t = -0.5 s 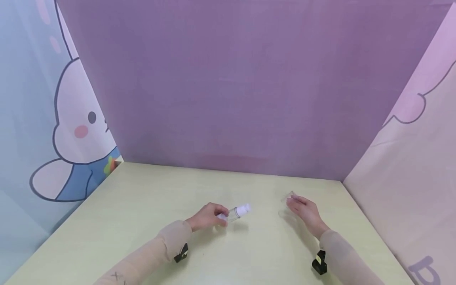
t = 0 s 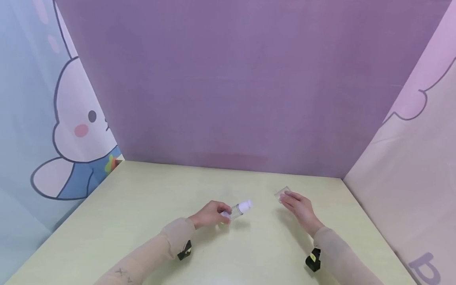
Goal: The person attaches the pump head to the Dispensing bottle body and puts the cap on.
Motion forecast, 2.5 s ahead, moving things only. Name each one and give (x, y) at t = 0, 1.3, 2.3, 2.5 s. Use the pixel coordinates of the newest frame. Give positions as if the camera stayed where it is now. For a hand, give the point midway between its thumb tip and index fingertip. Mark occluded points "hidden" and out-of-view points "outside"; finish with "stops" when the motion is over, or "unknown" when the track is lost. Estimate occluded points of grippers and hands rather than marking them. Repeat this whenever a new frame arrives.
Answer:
clear plastic cap: (282, 193) (259, 191) (253, 189) (255, 188)
left hand: (230, 218) (235, 215) (238, 215) (239, 214)
right hand: (283, 195) (258, 193) (251, 190) (252, 189)

